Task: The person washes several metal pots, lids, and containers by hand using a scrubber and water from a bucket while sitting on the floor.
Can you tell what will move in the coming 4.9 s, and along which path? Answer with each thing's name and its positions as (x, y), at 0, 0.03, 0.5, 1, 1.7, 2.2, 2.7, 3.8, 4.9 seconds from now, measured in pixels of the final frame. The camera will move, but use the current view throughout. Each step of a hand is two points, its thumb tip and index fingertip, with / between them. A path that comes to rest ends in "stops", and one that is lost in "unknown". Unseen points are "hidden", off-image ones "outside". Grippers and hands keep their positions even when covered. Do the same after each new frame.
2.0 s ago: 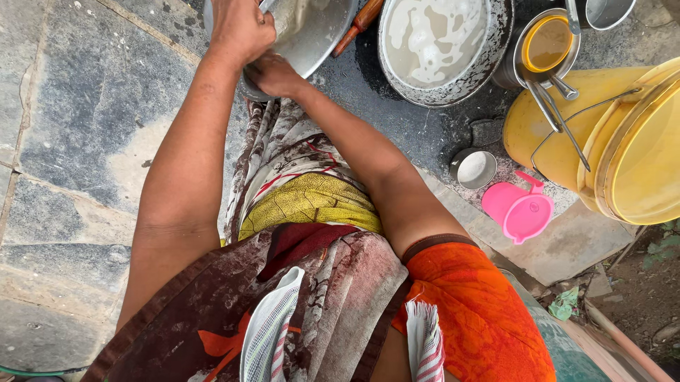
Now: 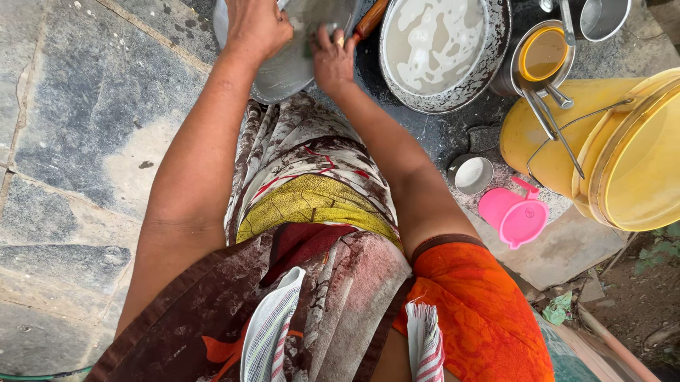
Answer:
large aluminium pot: (292, 32) (292, 32) (292, 31) (286, 32) (276, 35) (286, 36) (294, 32) (241, 12) outside
green scouring pad: (311, 47) (301, 56) (313, 50) (302, 66) (272, 79) (251, 72) (260, 56) (316, 71) (437, 133)
dark grey scrubber: (484, 139) (484, 139) (484, 139) (484, 139) (484, 139) (484, 139) (484, 139) (484, 139) (471, 132)
right hand: (318, 57)/(306, 32) (301, 69)/(293, 48) (317, 73)/(303, 51) (314, 78)/(298, 61) (293, 89)/(271, 72) (270, 80)/(254, 67) (290, 55)/(268, 47) (323, 76)/(328, 74) (460, 131)/(489, 125)

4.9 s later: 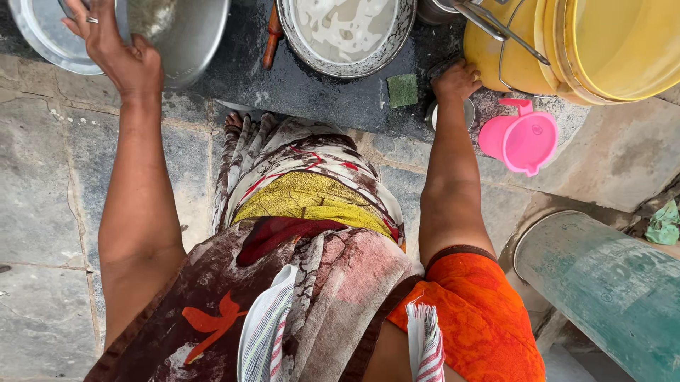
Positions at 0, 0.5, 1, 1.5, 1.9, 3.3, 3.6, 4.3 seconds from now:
large aluminium pot: (168, 21) (170, 35) (171, 47) (172, 56) (196, 66) (228, 59) (234, 65) (234, 63)
dark grey scrubber: (444, 70) (443, 73) (451, 117) (436, 114) (451, 118) (208, 38) (213, 35) (206, 49)
left hand: (124, 44)/outside outside unknown
right hand: (441, 76)/(468, 54) (436, 81)/(451, 67) (448, 130)/(459, 118) (436, 121)/(441, 111) (460, 107)/(466, 100) (243, 66)/(218, 56) (246, 66)/(218, 53) (249, 68)/(220, 67)

